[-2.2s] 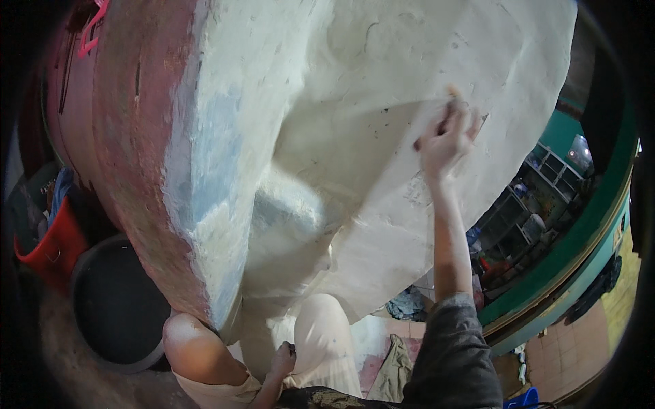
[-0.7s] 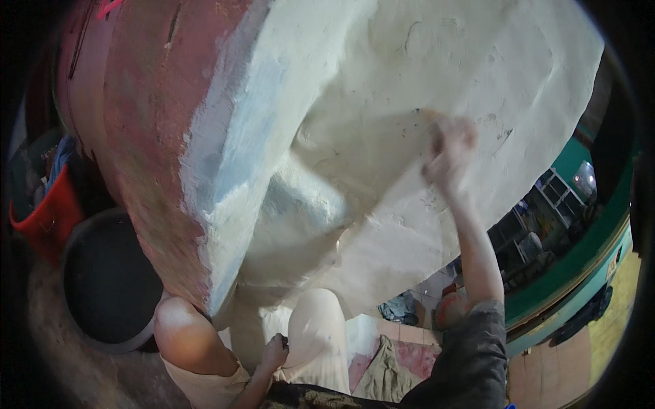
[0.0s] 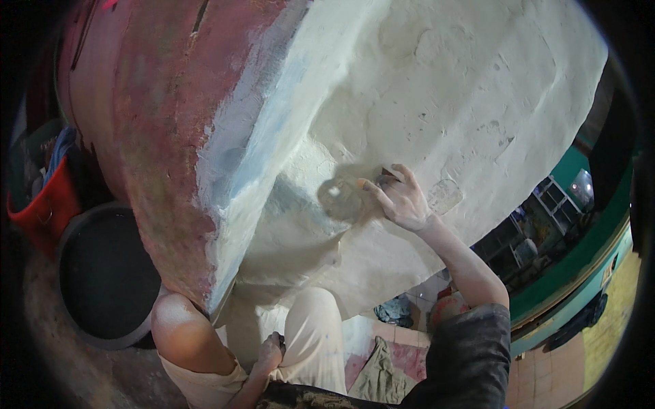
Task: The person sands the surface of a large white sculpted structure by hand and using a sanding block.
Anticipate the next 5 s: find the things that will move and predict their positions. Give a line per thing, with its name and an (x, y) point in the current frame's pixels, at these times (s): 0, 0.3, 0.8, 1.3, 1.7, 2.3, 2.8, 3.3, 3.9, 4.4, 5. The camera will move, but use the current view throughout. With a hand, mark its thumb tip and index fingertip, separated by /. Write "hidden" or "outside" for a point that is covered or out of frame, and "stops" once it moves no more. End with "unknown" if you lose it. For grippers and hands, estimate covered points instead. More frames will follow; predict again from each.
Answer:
flat red sanding block: (391, 176) (409, 152) (388, 184) (386, 200) (394, 167) (374, 218) (369, 229) (357, 227) (363, 221) (406, 197) (386, 203)
right hand: (388, 183)/(374, 168) (411, 147)/(409, 127) (382, 197)/(364, 181) (378, 210)/(362, 190) (390, 180)/(378, 154) (385, 206)/(380, 189) (381, 212)/(381, 193) (372, 212)/(377, 196) (375, 213)/(381, 195) (418, 192)/(438, 176) (387, 202)/(394, 184)

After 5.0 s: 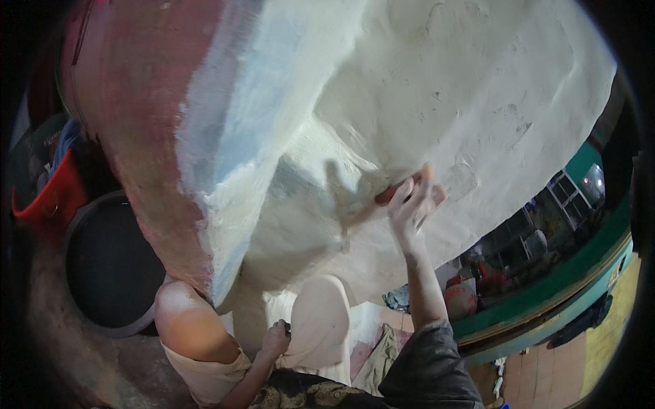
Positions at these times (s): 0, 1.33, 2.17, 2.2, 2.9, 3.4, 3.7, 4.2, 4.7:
flat red sanding block: (400, 188) (424, 177) (381, 216) (375, 223) (406, 191) (416, 201) (405, 243) (416, 244) (430, 247)
right hand: (400, 187)/(409, 168) (432, 172)/(451, 152) (374, 218)/(373, 205) (374, 218)/(375, 204) (412, 184)/(428, 172) (416, 199)/(431, 186) (411, 232)/(422, 221) (421, 236)/(432, 226) (440, 236)/(452, 230)

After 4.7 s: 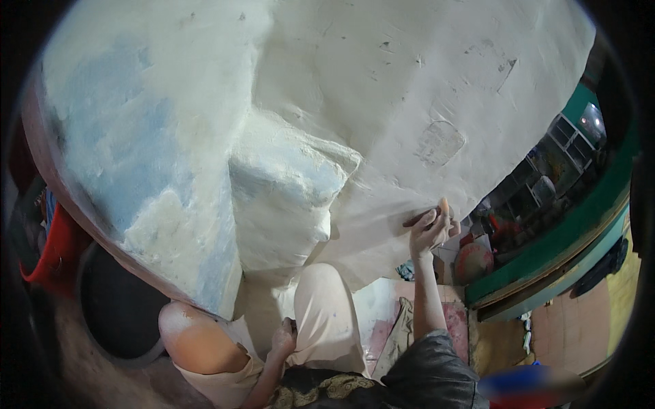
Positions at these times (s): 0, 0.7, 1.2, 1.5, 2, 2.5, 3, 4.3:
flat red sanding block: (424, 217) (415, 188) (453, 189) (409, 180) (421, 209) (427, 194) (434, 182) (511, 134)
right hand: (432, 203)/(445, 195) (429, 173)/(437, 166) (462, 178)/(467, 169) (419, 165)/(430, 150) (421, 194)/(427, 183) (427, 185)/(433, 171) (428, 174)/(427, 162) (512, 124)/(524, 112)

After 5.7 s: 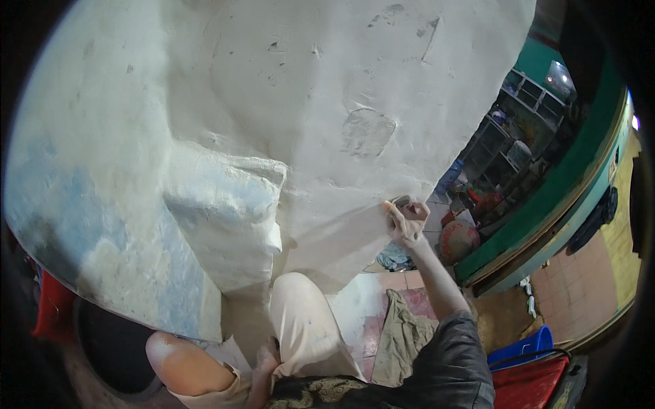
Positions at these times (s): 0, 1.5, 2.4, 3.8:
flat red sanding block: (406, 208) (419, 218) (424, 187) (383, 246)
right hand: (402, 197)/(407, 187) (424, 206)/(433, 196) (426, 183)/(442, 173) (390, 239)/(402, 231)

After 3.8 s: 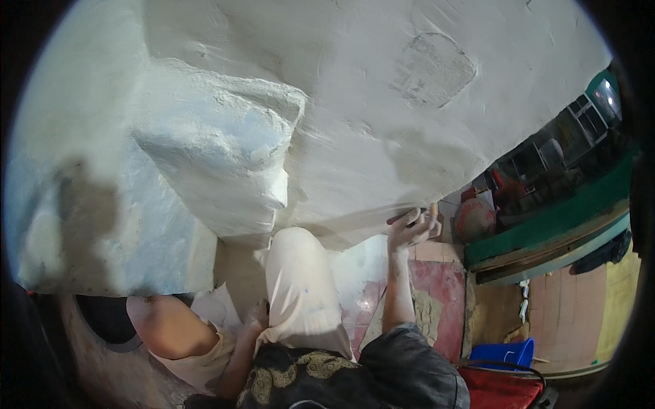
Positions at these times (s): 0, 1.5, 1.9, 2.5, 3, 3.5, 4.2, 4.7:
flat red sanding block: (407, 215) (410, 207) (463, 172) (462, 181) (454, 178) (466, 165) (395, 203) (412, 188)
right hand: (417, 208)/(432, 203) (426, 201)/(439, 197) (479, 171)/(503, 173) (472, 178)/(493, 179) (466, 173)/(486, 173) (481, 162)/(499, 162) (415, 190)/(429, 182) (435, 179)/(455, 175)

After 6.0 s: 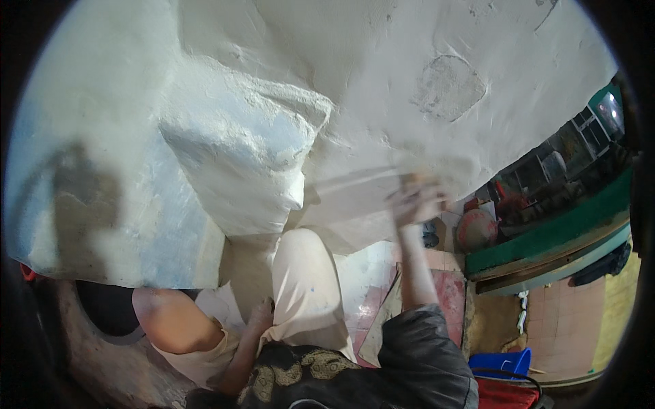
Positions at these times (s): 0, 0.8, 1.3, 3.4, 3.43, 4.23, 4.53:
flat red sanding block: (407, 190) (247, 279) (230, 285) (219, 285) (220, 285) (230, 267) (231, 266)
putty knife with dark handle: (271, 305) (242, 296) (224, 302) hidden hidden (243, 274) (246, 270)
left hand: (278, 311)/(271, 303) (253, 295)/(246, 288) (232, 290)/(225, 282) (217, 282)/(217, 279) (218, 282)/(217, 280) (235, 283)/(234, 281) (238, 282)/(235, 280)
right hand: (435, 170)/(451, 162) (244, 261)/(245, 252) (225, 272)/(223, 259) (231, 288)/(228, 270) (234, 287)/(232, 268) (257, 184)/(305, 145) (247, 196)/(278, 149)

